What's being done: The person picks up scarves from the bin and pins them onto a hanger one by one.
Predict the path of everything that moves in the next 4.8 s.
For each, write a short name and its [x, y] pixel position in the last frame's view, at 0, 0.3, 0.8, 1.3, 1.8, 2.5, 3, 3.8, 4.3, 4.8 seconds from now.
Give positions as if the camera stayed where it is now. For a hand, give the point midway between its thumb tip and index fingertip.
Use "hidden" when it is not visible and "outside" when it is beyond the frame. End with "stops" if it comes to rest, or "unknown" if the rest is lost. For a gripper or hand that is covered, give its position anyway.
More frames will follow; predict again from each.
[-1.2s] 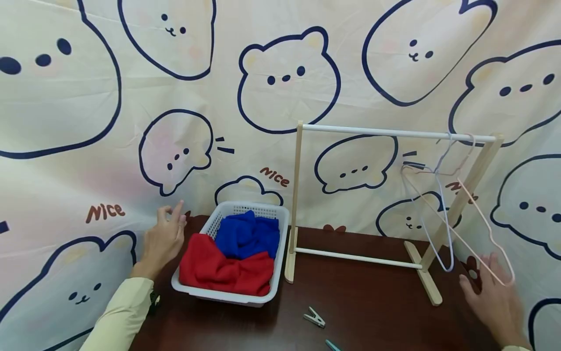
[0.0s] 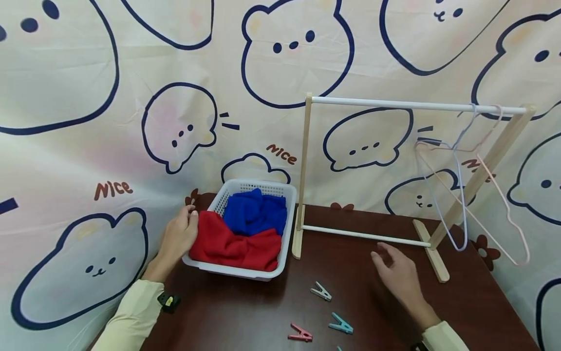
left hand: [188, 210] [186, 214] [185, 217] [189, 220] [190, 221] [204, 225] [211, 223] [218, 227] [212, 228] [213, 209]
right hand: [369, 250] [346, 249] [320, 248] [296, 244] [282, 246] [274, 249] stops

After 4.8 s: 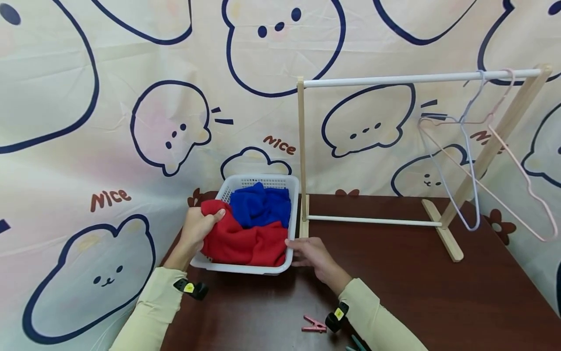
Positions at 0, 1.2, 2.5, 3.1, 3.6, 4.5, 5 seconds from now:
red scarf: [242, 240] [234, 223] [233, 203] [236, 195] [242, 191] [254, 192] [270, 192]
left hand: [213, 209] [208, 175] [203, 140] [204, 127] [209, 115] [224, 111] [242, 111]
right hand: [279, 244] [281, 243] [282, 243] [281, 243] [283, 245] [320, 235] [361, 226]

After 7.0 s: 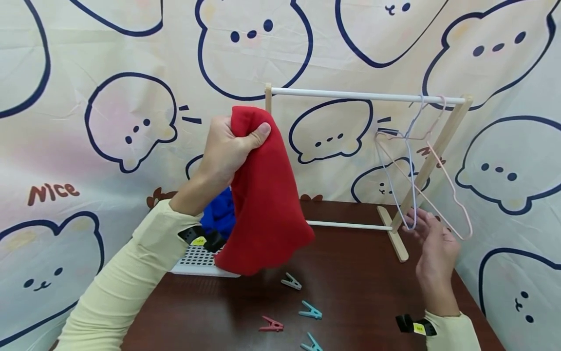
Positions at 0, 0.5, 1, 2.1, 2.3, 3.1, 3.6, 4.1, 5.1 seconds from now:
red scarf: [266, 198] [271, 197] [278, 196] [287, 197] [290, 198] [292, 202] [285, 207] [283, 212] [274, 214]
left hand: [259, 123] [270, 123] [280, 122] [297, 127] [300, 126] [299, 135] [292, 144] [285, 149] [274, 150]
right hand: [419, 210] [424, 194] [409, 189] [406, 190] [409, 189] [413, 189] [413, 190] [413, 190] [416, 187]

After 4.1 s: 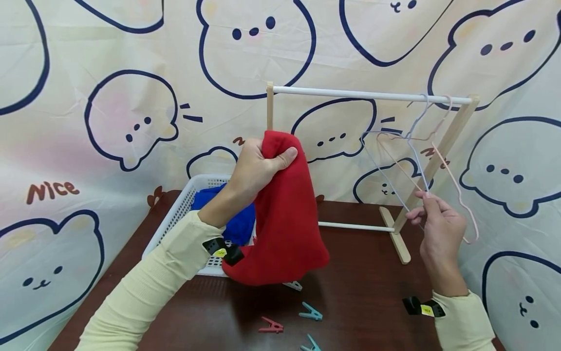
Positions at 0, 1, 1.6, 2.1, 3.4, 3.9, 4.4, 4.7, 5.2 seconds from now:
red scarf: [284, 214] [275, 216] [277, 218] [279, 220] [275, 219] [279, 206] [288, 198] [294, 193] [304, 188]
light blue hanger: [404, 162] [403, 155] [391, 158] [379, 163] [371, 168] [373, 167] [367, 172] [363, 175] [356, 179]
left hand: [287, 149] [276, 151] [278, 152] [279, 155] [273, 155] [280, 138] [288, 122] [292, 112] [301, 97]
right hand: [417, 192] [421, 189] [419, 199] [409, 208] [400, 212] [402, 213] [396, 219] [394, 223] [388, 230]

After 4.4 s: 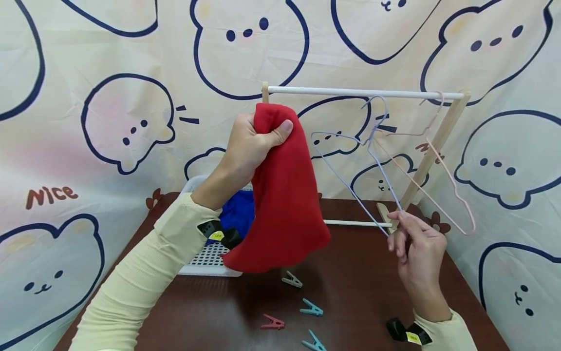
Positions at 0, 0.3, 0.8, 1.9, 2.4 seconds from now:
red scarf: [284, 195] [290, 190] [299, 185] [318, 186] [323, 191]
light blue hanger: [361, 169] [358, 172] [351, 175] [349, 168] [359, 168]
left hand: [282, 121] [286, 111] [294, 96] [304, 79] [316, 93]
right hand: [391, 213] [389, 217] [383, 225] [377, 228] [382, 232]

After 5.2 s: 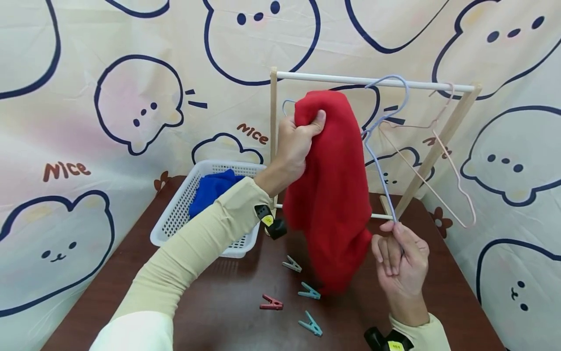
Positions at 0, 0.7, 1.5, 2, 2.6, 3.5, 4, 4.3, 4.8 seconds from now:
red scarf: [331, 191] [329, 199] [330, 211] [324, 225] [324, 239] [328, 238] [307, 226] [299, 223] [297, 225]
light blue hanger: [366, 156] [359, 157] [335, 158] [331, 163] [329, 167] [336, 166] [336, 169] [332, 172] [334, 176]
left hand: [318, 113] [317, 148] [328, 129] [319, 153] [280, 156] [294, 188] [276, 164] [265, 157] [253, 157]
right hand: [386, 227] [384, 223] [377, 233] [384, 239] [390, 229] [393, 227] [390, 233] [391, 236] [396, 239]

